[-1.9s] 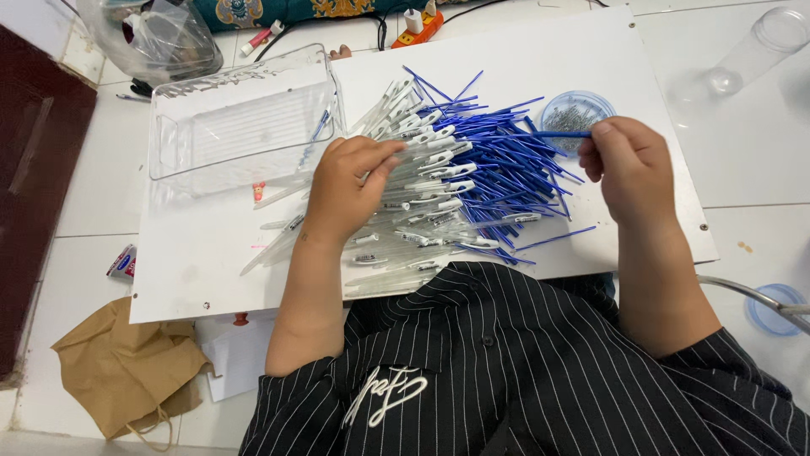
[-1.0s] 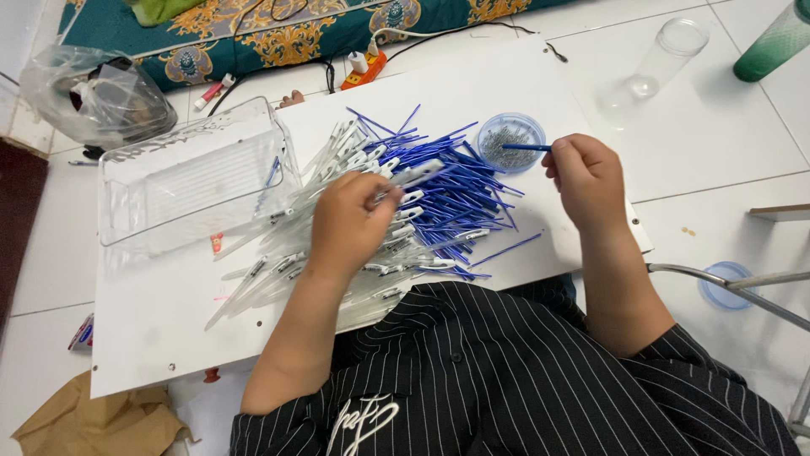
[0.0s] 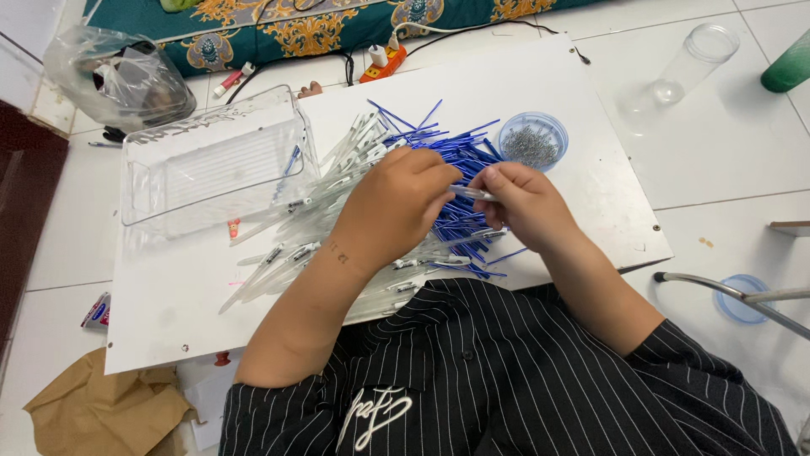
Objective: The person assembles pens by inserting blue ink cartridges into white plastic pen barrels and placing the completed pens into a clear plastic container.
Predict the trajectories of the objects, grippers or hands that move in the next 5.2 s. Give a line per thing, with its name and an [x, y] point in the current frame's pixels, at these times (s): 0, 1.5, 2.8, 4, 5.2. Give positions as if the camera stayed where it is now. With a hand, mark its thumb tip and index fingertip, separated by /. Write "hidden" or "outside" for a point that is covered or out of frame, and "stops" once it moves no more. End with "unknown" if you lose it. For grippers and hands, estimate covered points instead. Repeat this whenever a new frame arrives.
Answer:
white pen barrel with blue insert: [287, 171] [287, 171] [287, 171] [288, 151] [439, 202]
left hand: [449, 193]/[459, 181] [276, 117]/[276, 113] [240, 110]/[243, 110] [287, 165]/[281, 159] [429, 208]/[433, 203]
right hand: [489, 170]/[474, 186] [515, 133]/[518, 123] [527, 117]/[528, 118] [514, 132]/[513, 132] [483, 189]/[475, 192]

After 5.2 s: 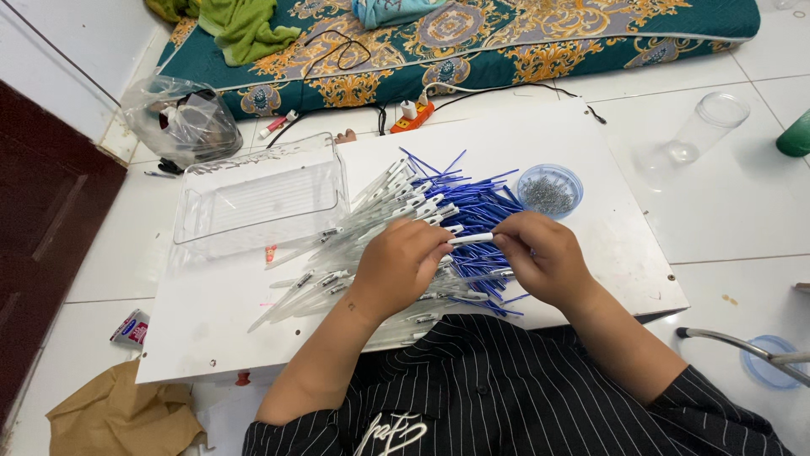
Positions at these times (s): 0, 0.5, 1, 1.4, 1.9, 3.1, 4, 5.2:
white pen barrel with blue insert: [458, 239] [457, 246] [419, 226] [425, 219] [447, 223] [432, 215] [401, 208] [400, 207]
blue ink cartridge: hidden hidden [524, 198] [522, 222] hidden hidden hidden hidden
left hand: [448, 247]/[452, 243] [448, 252]/[452, 247] [413, 237]/[418, 228] [415, 232]/[418, 222] [437, 232]/[442, 221] [427, 222]/[432, 211] [407, 224]/[408, 217] [401, 215]/[402, 203]
right hand: [499, 233]/[491, 235] [522, 226]/[516, 255] [551, 196]/[539, 212] [521, 230]/[521, 217] [504, 216]/[501, 215] [537, 202]/[526, 195] [535, 209]/[524, 197] [550, 180]/[546, 181]

